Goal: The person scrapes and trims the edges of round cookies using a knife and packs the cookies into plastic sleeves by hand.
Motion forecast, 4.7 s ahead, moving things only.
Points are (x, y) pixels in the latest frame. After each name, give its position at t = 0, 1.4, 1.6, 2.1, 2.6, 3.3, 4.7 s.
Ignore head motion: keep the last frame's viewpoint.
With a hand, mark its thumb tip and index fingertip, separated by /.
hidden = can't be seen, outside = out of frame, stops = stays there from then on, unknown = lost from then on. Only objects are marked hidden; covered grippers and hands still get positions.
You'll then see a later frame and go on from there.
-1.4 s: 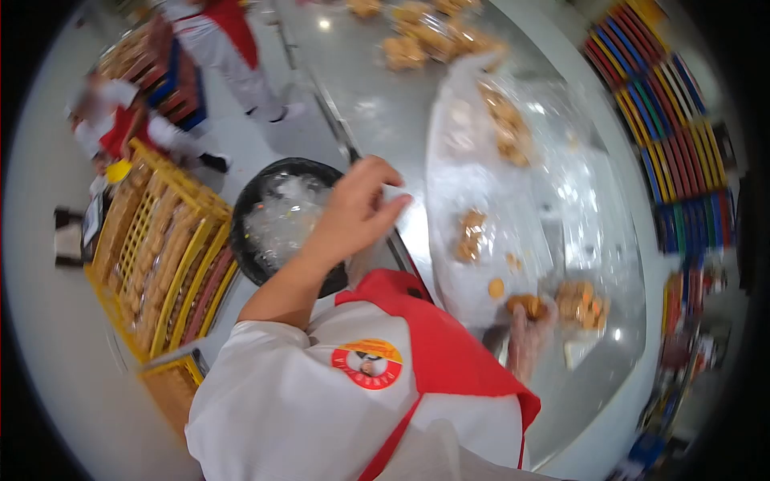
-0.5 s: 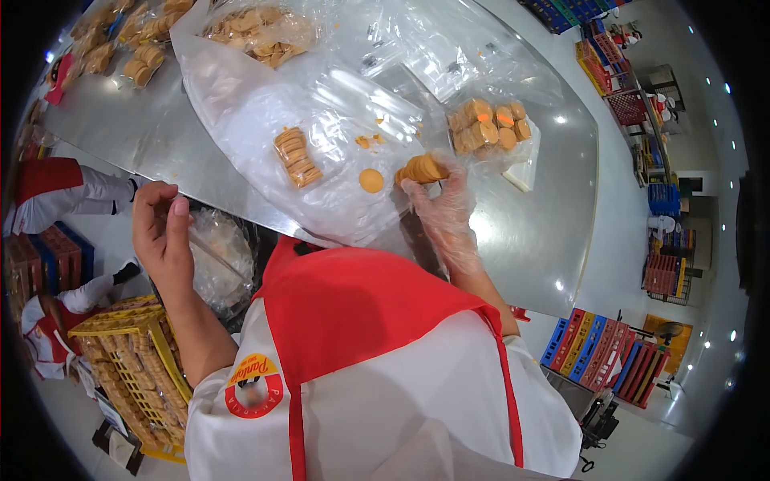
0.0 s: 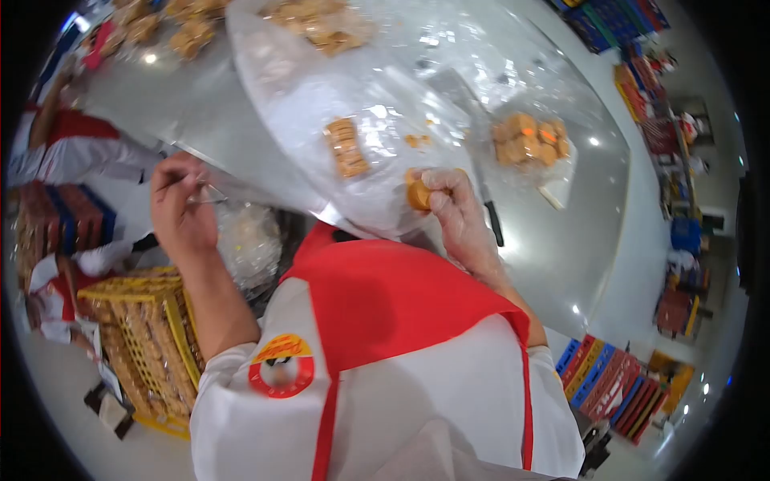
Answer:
clear plastic sleeve: (247, 196) (385, 242) (350, 254) (297, 284) (429, 115) (440, 113) (341, 198)
taller stack of round cookies: (420, 191) (402, 135) (398, 135) (349, 258) (411, 123) (391, 72) (313, 181)
short stack of round cookies: (416, 201) (461, 183) stops
left hand: (188, 181)/(185, 165) (377, 174)/(365, 175) (350, 136)/(352, 143) (372, 252)/(369, 231) (385, 177)/(313, 27) (450, 94)/(428, 44) (253, 136)/(313, 145)
right hand: (424, 204)/(428, 182) (422, 135)/(396, 127) (419, 141)/(400, 133) (373, 284)/(321, 218) (416, 170)/(417, 89) (389, 121)/(438, 45) (479, 233)/(471, 204)

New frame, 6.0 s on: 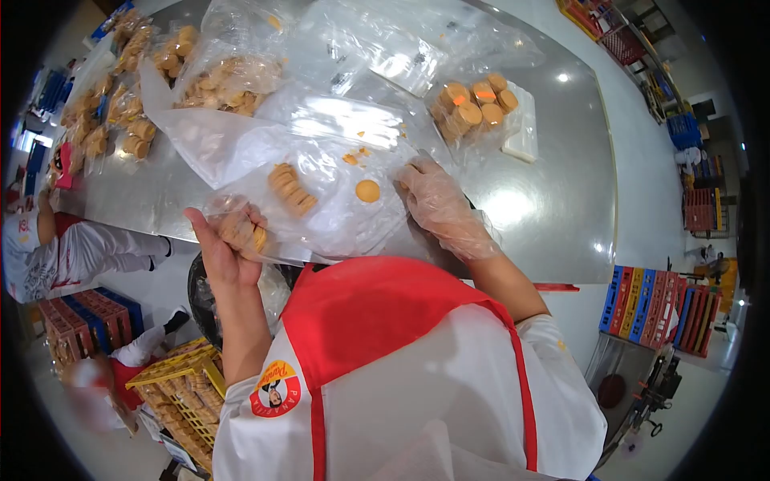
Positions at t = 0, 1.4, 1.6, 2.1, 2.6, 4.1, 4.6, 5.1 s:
clear plastic sleeve: (265, 228) (296, 244) (288, 248) (334, 258) (343, 285) (341, 296) (352, 287) (341, 290)
taller stack of round cookies: (247, 236) (261, 241) (250, 251) (293, 257) (299, 275) (288, 280) (296, 269) (285, 273)
short stack of round cookies: hidden (338, 178) (370, 165) (311, 180) (297, 201) (295, 213) (298, 208) (284, 209)
left hand: (182, 213)/(230, 200) (210, 213)/(254, 212) (206, 215)/(247, 216) (278, 219)/(296, 200) (305, 246)/(310, 243) (301, 252)/(300, 244) (288, 245)/(306, 234) (271, 250)/(292, 233)
right hand: (408, 185)/(401, 174) (345, 194)/(327, 154) (375, 176)/(355, 148) (315, 189)/(295, 169) (301, 203)/(284, 187) (421, 177)/(420, 164) (464, 205)/(470, 192) (469, 201)/(472, 188)

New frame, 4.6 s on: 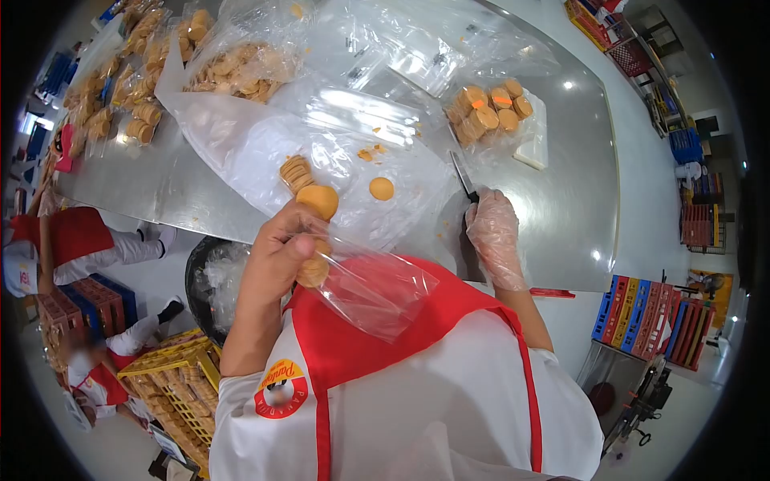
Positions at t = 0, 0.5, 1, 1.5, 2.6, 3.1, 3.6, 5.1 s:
black-handled knife: (468, 188) (476, 180) (423, 199) (445, 211) (438, 208) (429, 213) (419, 215) (434, 188)
clear plastic sleeve: (371, 286) (360, 289) (364, 287) (397, 285) (390, 282) (382, 285) stops
taller stack of round cookies: (313, 266) (301, 269) (305, 278) (338, 271) (331, 265) (321, 259) (326, 261) hidden
short stack of round cookies: (316, 202) (300, 204) (300, 207) (342, 199) (338, 201) (330, 204) (331, 206) (323, 201)
left hand: (308, 241)/(322, 230) (290, 245)/(307, 228) (316, 257)/(316, 237) (365, 260)/(347, 238) (362, 255)/(343, 236) (355, 260)/(339, 240) (363, 263)/(338, 244) (350, 262)/(332, 237)
right hand: (476, 208)/(482, 195) (483, 205)/(485, 192) (443, 225)/(438, 213) (450, 228)/(446, 212) (447, 228)/(443, 213) (440, 222)/(436, 206) (434, 226)/(427, 209) (442, 210)/(441, 198)

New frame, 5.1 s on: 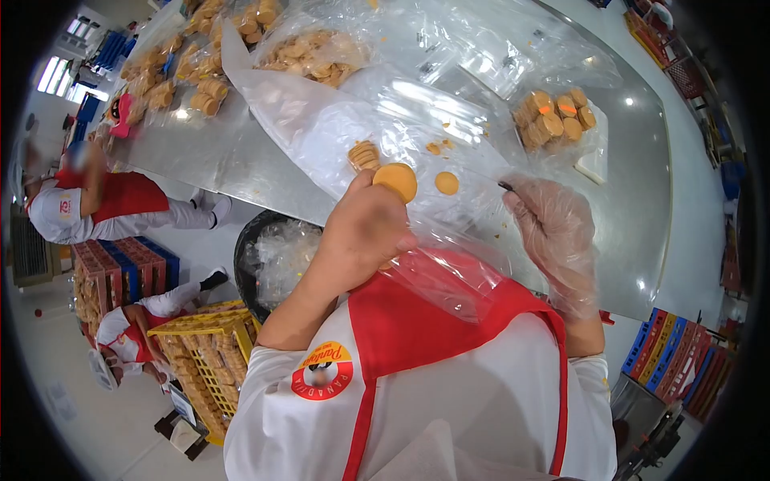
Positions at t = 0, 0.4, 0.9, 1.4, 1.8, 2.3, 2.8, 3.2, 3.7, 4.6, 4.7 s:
black-handled knife: (502, 184) (473, 203) (443, 193) (472, 152) hidden hidden hidden hidden (514, 182) stops
clear plastic sleeve: (443, 267) (437, 272) (429, 268) (425, 280) (454, 294) (421, 237) (387, 203) (393, 220) (423, 234) (460, 258) (461, 256)
taller stack of round cookies: hidden hidden hidden (371, 236) (383, 239) (370, 228) (348, 204) (347, 214) (353, 225) (377, 238) (376, 234)
short stack of round cookies: (395, 183) (396, 180) (375, 187) (375, 192) (390, 186) (457, 165) (474, 184) (426, 214) (424, 226) (398, 242) (398, 235)
left hand: (416, 244)/(398, 220) (424, 239)/(402, 213) (410, 239)/(391, 214) (412, 251)/(389, 229) (415, 255)/(399, 230) (325, 188)/(369, 185) (293, 163)/(339, 160) (290, 178)/(340, 179) (373, 288)/(352, 192) (416, 316)/(398, 211) (422, 300)/(399, 198)
right hand: (507, 206)/(507, 195) (499, 211)/(495, 194) (481, 204)/(479, 186) (496, 180)/(495, 160) (504, 179)/(507, 156) (470, 176)/(451, 160) (485, 206)/(481, 157) (462, 230)/(435, 202) (448, 217)/(420, 207) (409, 256)/(395, 228) (412, 249)/(400, 230)

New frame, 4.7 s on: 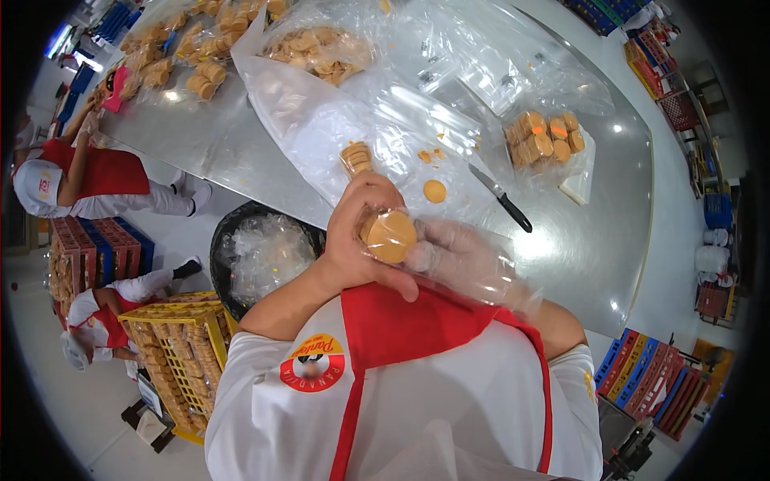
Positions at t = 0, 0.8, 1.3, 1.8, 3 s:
clear plastic sleeve: (451, 262) (466, 237) (469, 233) (448, 287) (300, 171)
taller stack of round cookies: (371, 234) (392, 243) (404, 241) (369, 285) (276, 175)
short stack of round cookies: (391, 237) (391, 201) (410, 195) (381, 259) (291, 149)
left hand: (410, 303)/(397, 201) (405, 206)/(398, 182) (402, 272)/(385, 146) (375, 309)/(404, 222) (278, 193)/(273, 129)
right hand: (404, 252)/(392, 233) (485, 209)/(424, 201) (509, 197)/(453, 195) (437, 357)/(402, 290) (444, 190)/(444, 183)

